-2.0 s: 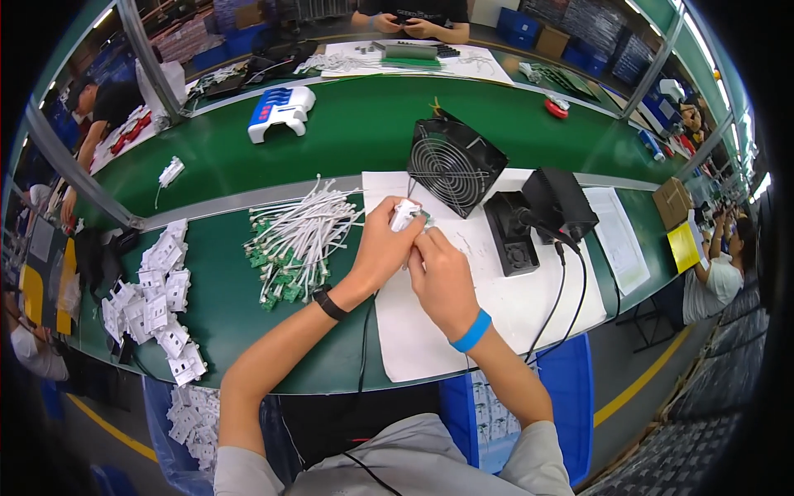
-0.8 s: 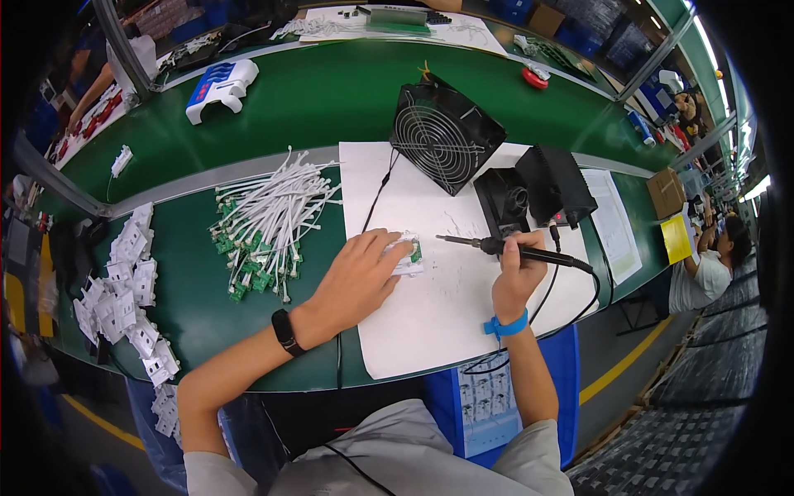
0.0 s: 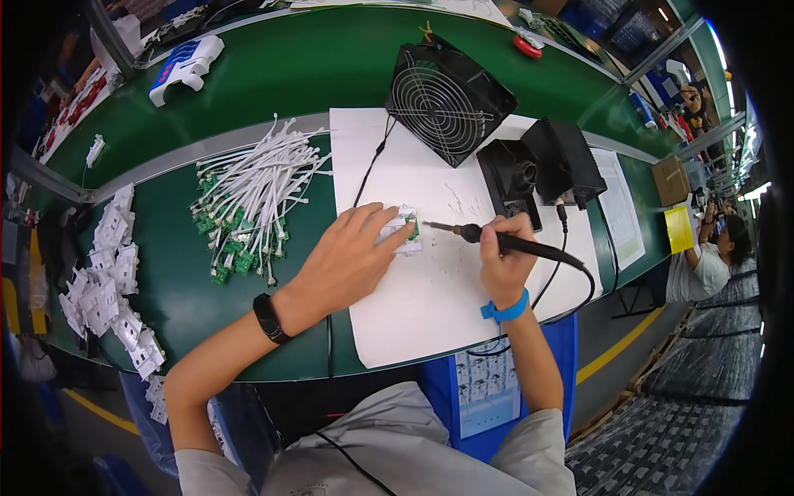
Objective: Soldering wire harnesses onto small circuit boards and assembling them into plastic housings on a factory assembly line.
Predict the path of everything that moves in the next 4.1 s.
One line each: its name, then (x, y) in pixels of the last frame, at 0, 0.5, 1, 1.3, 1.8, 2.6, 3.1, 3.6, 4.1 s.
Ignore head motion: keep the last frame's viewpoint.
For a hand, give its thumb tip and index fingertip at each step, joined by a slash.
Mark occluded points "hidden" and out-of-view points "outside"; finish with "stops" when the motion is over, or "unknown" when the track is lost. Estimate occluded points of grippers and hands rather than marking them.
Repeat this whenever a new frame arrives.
black soldering iron: (499, 238) (500, 244) (499, 248) (519, 233) (488, 237) (502, 240) (494, 246) (586, 213) (546, 179)
white plastic housing: (401, 231) (410, 219) (419, 217) (419, 215) (408, 216) (407, 215) (401, 214) (399, 213) (389, 216)
green circuit board with white wire: (412, 228) (414, 220) (418, 219) (427, 206) (415, 200) (411, 201) (408, 199) (395, 198) (376, 208)
left hand: (385, 254)/(410, 225) (360, 237)/(392, 213) (363, 236)/(393, 213) (393, 245)/(402, 213) (415, 253)/(411, 217) stops
right hand: (480, 224)/(490, 232) (474, 232)/(486, 236) (465, 236)/(476, 240) (499, 220)/(509, 223) (472, 225)/(485, 226) (499, 227)/(508, 237) (492, 227)/(502, 240) (594, 203)/(591, 214) (528, 166)/(537, 166)

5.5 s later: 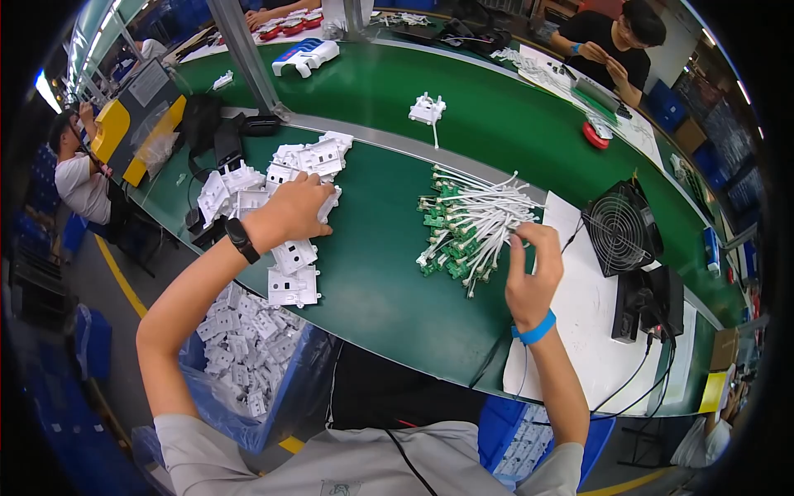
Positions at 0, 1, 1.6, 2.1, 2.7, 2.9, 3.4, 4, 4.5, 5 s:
black soldering iron: (658, 317) (658, 317) (658, 317) (658, 317) (658, 317) (658, 317) (658, 317) (661, 324) (626, 325) (618, 328)
white plastic housing: (324, 201) (497, 224) (518, 232) (528, 250) (524, 301) (549, 282) (569, 293) (579, 303) (566, 295) (566, 295)
green circuit board with white wire: (510, 233) (549, 261) (510, 280) (522, 282) (530, 308) (556, 290) (575, 289) (581, 301) (567, 298) (568, 300)
left hand: (322, 226)/(329, 192) (492, 211)/(485, 205) (513, 221)/(490, 230) (521, 244)/(495, 251) (524, 309)/(526, 283) (551, 281)/(552, 270) (574, 292)/(573, 276) (570, 310)/(585, 276) (539, 305)/(567, 292) (538, 306)/(568, 294)
right hand: (515, 239)/(519, 233) (544, 268)/(549, 252) (526, 271)/(515, 272) (530, 280)/(520, 281) (540, 305)/(539, 290) (574, 290)/(583, 273) (595, 315)/(596, 315) (653, 309)/(654, 309) (620, 319)/(622, 325) (609, 321)/(612, 326)

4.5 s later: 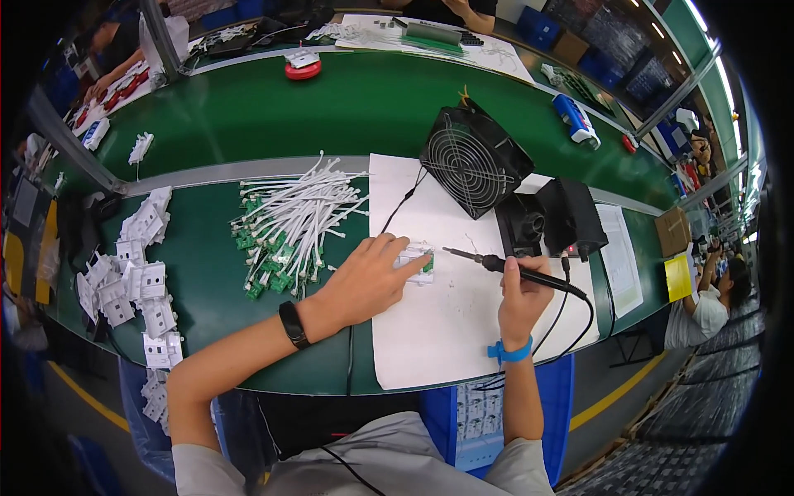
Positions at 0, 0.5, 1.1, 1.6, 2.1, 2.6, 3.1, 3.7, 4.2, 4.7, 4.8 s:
black soldering iron: (511, 268) (502, 274) (507, 282) (506, 285) (515, 282) (502, 282) (497, 279) (493, 279) (511, 284) (511, 287) (522, 287)
white plastic housing: (416, 262) (419, 263) (414, 264) (411, 265) (440, 259) (440, 262) stops
green circuit board with white wire: (428, 262) (431, 263) (428, 264) (424, 266) (449, 247) stops
left hand: (397, 281)/(424, 255) (398, 283)/(426, 256) (394, 281)/(423, 257) (396, 281)/(423, 257) (436, 293)/(438, 261) stops
right hand: (507, 260)/(514, 265) (494, 266)/(501, 271) (504, 273)/(511, 282) (494, 277)/(503, 287) (511, 272)/(519, 283) (493, 271)/(502, 284) (490, 270)/(500, 283) (490, 270)/(499, 282) (517, 274)/(522, 292) (521, 279)/(525, 297) (536, 280)/(539, 296)

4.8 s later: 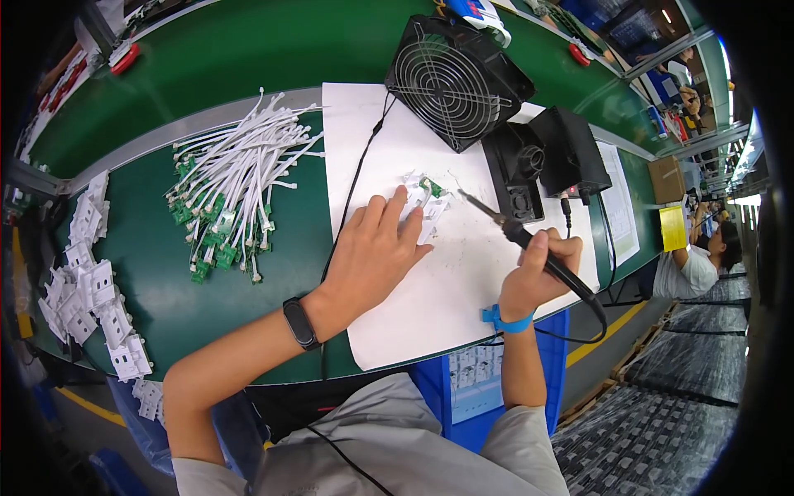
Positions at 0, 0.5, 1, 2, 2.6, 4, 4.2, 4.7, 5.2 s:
black soldering iron: (531, 246) (574, 177) (552, 164) (563, 172) stops
white plastic housing: (424, 205) (419, 202) (385, 209) (36, 152) stops
white plastic housing: (88, 217) (88, 217) (88, 217) (92, 211) (65, 179) (170, 326) (182, 342) (209, 264) (307, 213)
green circuit board with white wire: (432, 187) (429, 187) (411, 191) (28, 178) stops
green circuit board with white wire: hidden hidden hidden (276, 207) (382, 138) (222, 278) (242, 315) (246, 236) (329, 193)
left hand: (417, 248)/(415, 211) (419, 249)/(411, 211) (412, 241)/(414, 208) (106, 225)/(87, 187) (85, 169)/(79, 155) (180, 231)/(225, 305) (205, 266)/(253, 320) (234, 248)/(232, 242) (328, 201)/(324, 172)
right hand: (538, 228)/(541, 248) (553, 154)/(555, 167) (542, 170)/(544, 164) (300, 231)/(272, 212) (394, 145)/(386, 122) (209, 284)/(198, 261) (225, 297)/(221, 284) (261, 246)/(264, 231) (390, 246)/(382, 233)

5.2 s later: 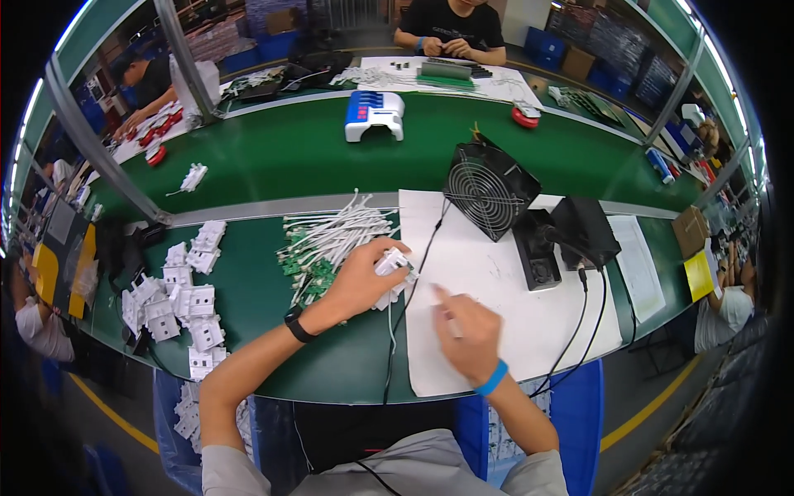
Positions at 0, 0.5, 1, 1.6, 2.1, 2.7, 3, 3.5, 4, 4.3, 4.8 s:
black soldering iron: (569, 246) (575, 245) (584, 275) (523, 283) (536, 288) (533, 291) (538, 279) (527, 294) (521, 297) (512, 302) (527, 303)
white plastic housing: (395, 275) (443, 299) (453, 285) (449, 284) (449, 283) (455, 281) stops
green circuit board with white wire: (408, 267) (454, 294) (462, 282) (458, 283) (459, 283) (464, 281) (464, 280) (467, 270) stops
left hand: (407, 272)/(405, 252) (452, 297)/(453, 278) (456, 301)/(453, 262) (442, 313)/(455, 289) (438, 312)/(453, 288) (434, 313)/(452, 287) (429, 322)/(447, 294) (463, 328)/(461, 292) stops
right hand: (448, 302)/(443, 292) (559, 234)/(563, 236) (577, 262)/(578, 267) (521, 278)/(525, 285) (532, 281)/(534, 290) (523, 285)/(527, 292) (533, 276)/(534, 279) (527, 285)/(534, 299) (521, 288)/(529, 301) (512, 295)/(522, 305) (534, 292)/(540, 306)

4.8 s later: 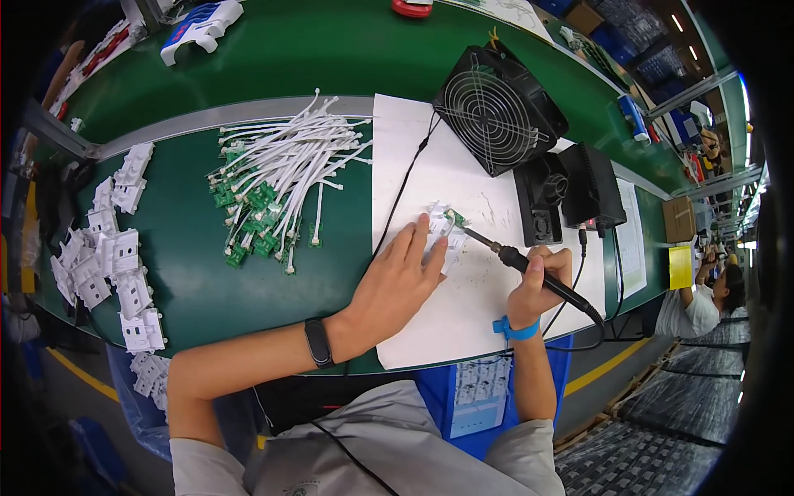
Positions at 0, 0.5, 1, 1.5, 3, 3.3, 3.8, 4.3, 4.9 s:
black soldering iron: (531, 269) (542, 272) (603, 212) (579, 204) stops
white plastic housing: (444, 231) (445, 230) (439, 227) (367, 201) (32, 148) stops
white plastic housing: (135, 162) (135, 162) (135, 162) (135, 162) (177, 173) (249, 220) (297, 183) (311, 198) (331, 164)
green circuit board with white wire: (455, 216) (455, 216) (447, 212) (375, 177) (26, 177) stops
green circuit board with white wire: hidden hidden hidden hidden (354, 190) (327, 184) (358, 178) (359, 191) (372, 165)
right hand: (534, 251)/(537, 267) (548, 254)/(551, 270) (596, 191)/(594, 208) (554, 222)/(569, 221) (360, 195)/(367, 193) (331, 206)/(337, 197) (365, 191)/(362, 183) (372, 196)/(367, 191) (384, 209)/(380, 165)

